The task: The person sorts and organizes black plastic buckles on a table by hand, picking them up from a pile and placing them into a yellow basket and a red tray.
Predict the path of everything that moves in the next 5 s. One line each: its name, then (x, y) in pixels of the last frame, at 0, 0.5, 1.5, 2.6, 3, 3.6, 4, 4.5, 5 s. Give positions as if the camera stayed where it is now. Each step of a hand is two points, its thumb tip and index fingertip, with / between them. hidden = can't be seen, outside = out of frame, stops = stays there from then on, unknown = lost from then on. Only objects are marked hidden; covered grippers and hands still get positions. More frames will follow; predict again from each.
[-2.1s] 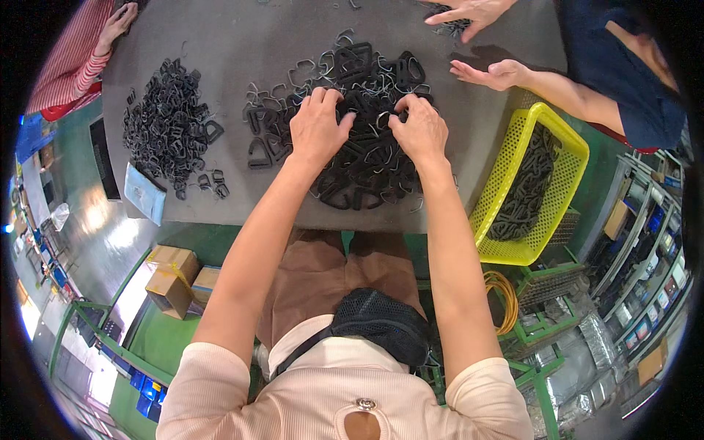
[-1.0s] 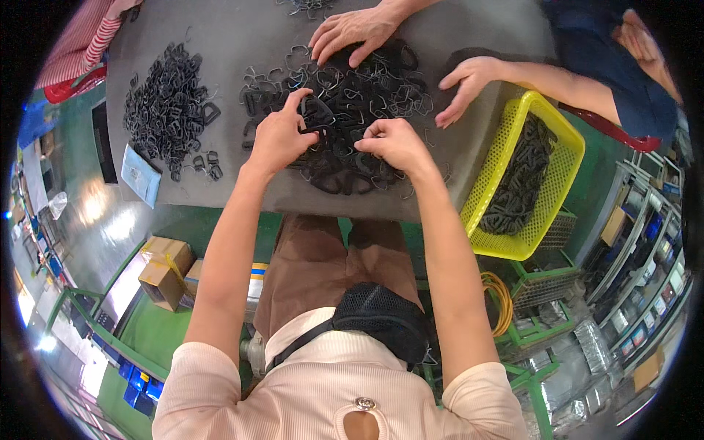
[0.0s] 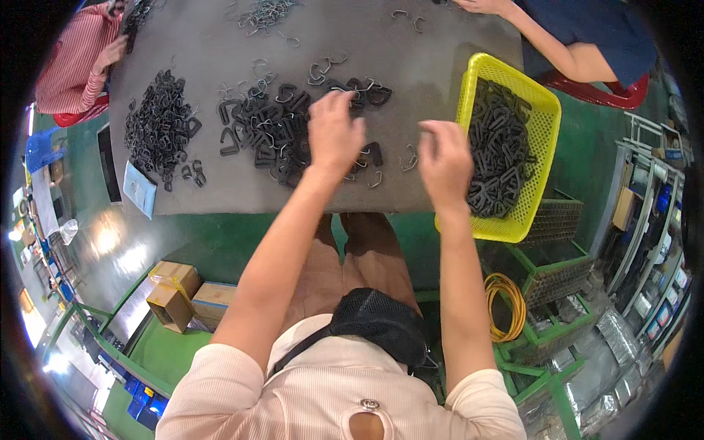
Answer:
bunch of black plastic buckles: hidden (400, 96) (333, 65) (302, 91) (301, 106) (303, 88) (301, 113) (341, 105) (481, 148)
black plastic buckle: hidden hidden hidden (245, 113) (240, 146) (239, 137) (232, 140) (241, 147) (444, 113)
left hand: (360, 122)/(349, 94) (337, 115)/(330, 94) (298, 83)/(304, 76) (252, 112)/(245, 99) (231, 132)/(229, 141) (253, 148)/(240, 137) (239, 143)/(212, 134) (242, 135)/(242, 137) (448, 118)/(438, 119)
right hand: (427, 139)/(427, 126) (395, 100)/(405, 89) (335, 56)/(341, 56) (296, 96)/(300, 82) (285, 92)/(290, 103) (294, 94)/(299, 89) (295, 120)/(303, 110) (347, 108)/(352, 113) (488, 157)/(489, 160)

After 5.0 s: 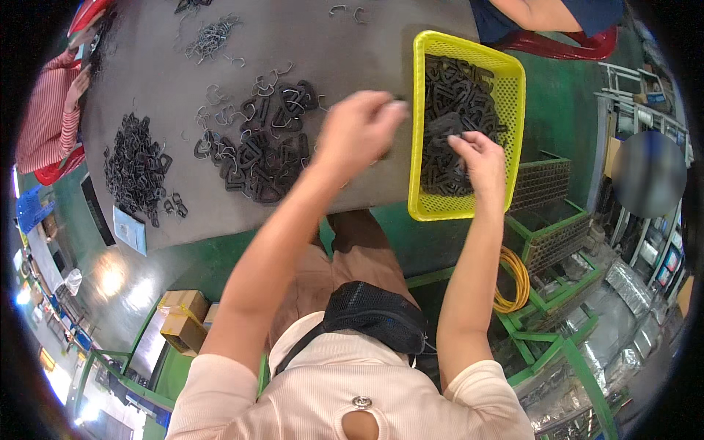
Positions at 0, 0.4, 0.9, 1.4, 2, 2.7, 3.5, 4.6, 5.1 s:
bunch of black plastic buckles: hidden hidden (250, 95) (239, 108) (230, 109) (225, 153) hidden hidden hidden
bunch of black plastic buckles: hidden hidden (305, 96) (316, 110) (340, 113) (348, 126) (359, 144) hidden hidden
black plastic buckle: hidden hidden hidden hidden hidden hidden hidden (262, 135) (227, 121)
left hand: (399, 108)/(392, 110) (341, 98)/(318, 71) (249, 91)/(251, 89) (236, 101)/(239, 96) (235, 102)/(240, 106) (223, 125)/(233, 144) (326, 112)/(338, 129) (268, 145)/(269, 135) (223, 118)/(227, 109)
right hand: (452, 138)/(455, 140) (454, 120)/(459, 108) (305, 106)/(309, 84) (318, 111)/(322, 97) (314, 97)/(323, 95) (269, 157)/(279, 132) (336, 133)/(341, 128) (293, 138)/(285, 117) (244, 112)/(251, 107)

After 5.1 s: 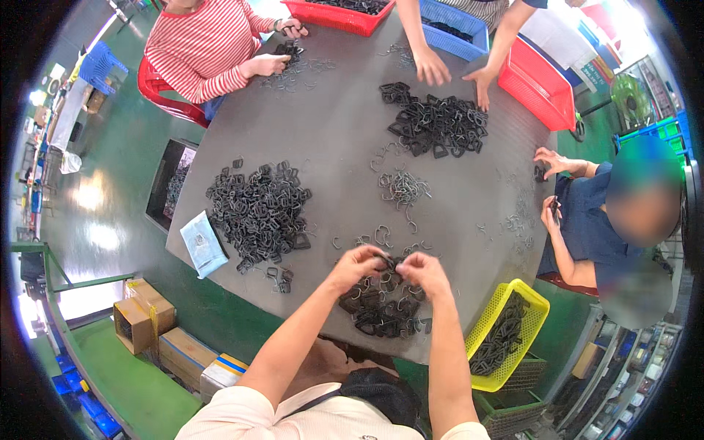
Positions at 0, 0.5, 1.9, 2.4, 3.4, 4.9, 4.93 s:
black plastic buckle: (381, 264) (331, 220) (335, 267) (357, 268) hidden hidden hidden
bunch of black plastic buckles: hidden hidden (397, 269) (442, 281) (507, 331) hidden hidden
left hand: (380, 260)/(385, 255) (326, 212)/(330, 209) (341, 269)/(332, 261) (361, 269)/(355, 264) (477, 332)/(482, 320) (386, 270)/(381, 261) (389, 272)/(385, 262)
right hand: (398, 268)/(402, 267) (381, 84)/(384, 84) (399, 279)/(408, 262) (444, 282)/(446, 279) (498, 341)/(505, 336) (406, 310)/(423, 297) (405, 311)/(423, 297)

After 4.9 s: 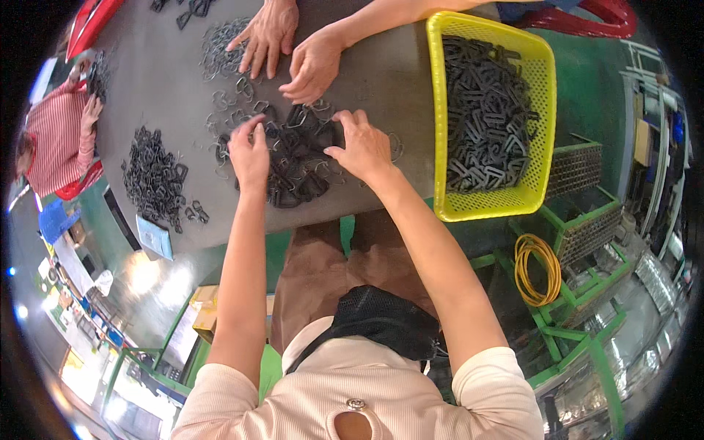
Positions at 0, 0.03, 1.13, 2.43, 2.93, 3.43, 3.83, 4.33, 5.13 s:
bunch of black plastic buckles: (331, 134) (330, 135) (385, 128) hidden hidden hidden hidden hidden hidden
bunch of black plastic buckles: hidden hidden hidden (331, 155) (335, 138) (314, 133) (304, 152) (402, 122) hidden
left hand: (265, 125)/(260, 120) (271, 124)/(262, 117) (309, 149)/(294, 142) (199, 46)/(202, 46) (219, 117)/(216, 111) (280, 129)/(269, 109) (252, 128)/(244, 118) (269, 123)/(245, 94) (301, 190)/(279, 181)
right hand: (328, 150)/(341, 120) (328, 151)/(340, 120) (377, 123)/(390, 134) (335, 165)/(335, 143) (336, 129)/(339, 126) (299, 135)/(309, 130) (298, 157)/(304, 147) (394, 114)/(402, 110) (330, 186)/(314, 168)

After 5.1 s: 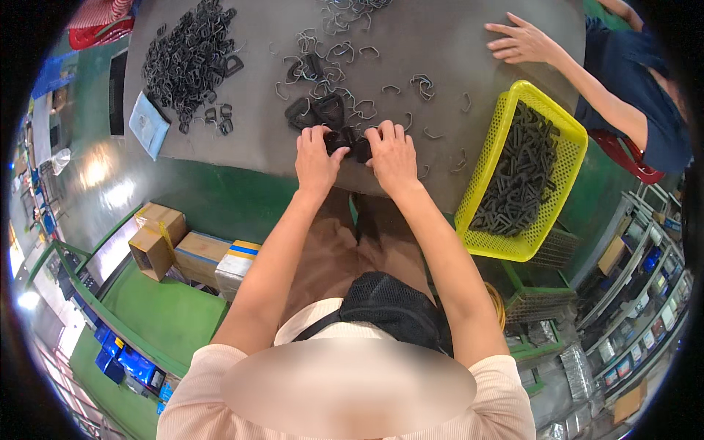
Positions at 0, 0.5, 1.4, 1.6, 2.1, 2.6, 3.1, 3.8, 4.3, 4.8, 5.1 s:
black plastic buckle: (362, 148) (379, 142) hidden hidden hidden hidden hidden hidden hidden hidden hidden
bunch of black plastic buckles: hidden hidden (329, 112) (327, 107) (333, 105) (445, 110) hidden hidden hidden hidden hidden
black plastic buckle: hidden (370, 157) (370, 157) (370, 157) (370, 157) (370, 157) (370, 157) (367, 154) (371, 150) (539, 181) hidden
bunch of black plastic buckles: hidden hidden hidden hidden (306, 124) (329, 107) (303, 113) (307, 112) (313, 108) (299, 110) (301, 114)
left hand: (343, 151)/(327, 132) (320, 117)/(322, 114) (304, 88)/(287, 73) (310, 85)/(295, 74) (304, 77)/(300, 71) (337, 119)/(326, 88) (343, 120)/(344, 100) (304, 112)/(293, 100) (305, 116)/(303, 101) (293, 114)/(291, 100) (297, 114)/(296, 104)
right hand: (371, 162)/(370, 137) (381, 150)/(383, 141) (378, 134)/(387, 111) (334, 126)/(344, 97) (341, 101)/(350, 88) (456, 108)/(463, 105) (363, 114)/(364, 91) (378, 153)/(385, 136) (381, 156)/(392, 141) (526, 176)/(537, 168) (473, 155)/(489, 130)

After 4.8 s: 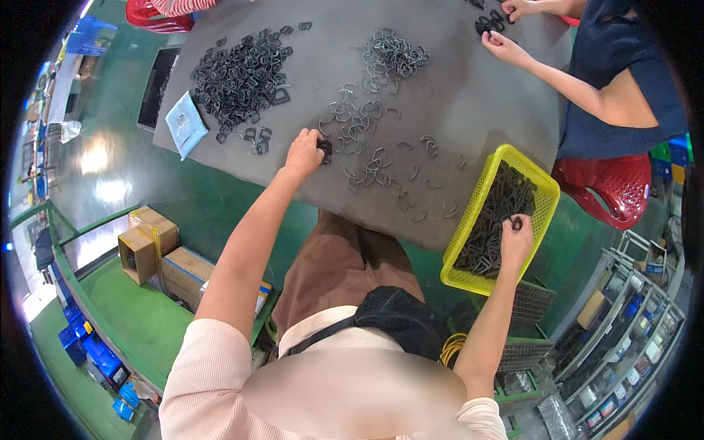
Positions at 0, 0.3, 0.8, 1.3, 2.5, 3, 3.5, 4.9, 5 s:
bunch of black plastic buckles: (323, 150) (325, 153) (451, 194) hidden hidden hidden hidden hidden hidden
pile of metal hooks: (393, 56) (393, 56) (393, 56) (393, 56) (393, 56) (378, 150) (382, 147) (400, 167) (384, 157)
left hand: (317, 151)/(318, 139) (322, 152)/(322, 143) (383, 155)/(381, 133) (359, 74)/(355, 48) (334, 100)/(339, 80) (380, 96)/(383, 87) (386, 124)/(385, 118) (395, 150)/(402, 129) (365, 143)/(368, 122)
right hand: (505, 222)/(515, 216) (463, 202)/(477, 181) (450, 196)/(456, 190) (490, 213)/(510, 210) (419, 82)/(425, 68) (414, 152)/(421, 135) (424, 88)/(429, 76) (421, 181)/(441, 170) (411, 171)/(429, 158)

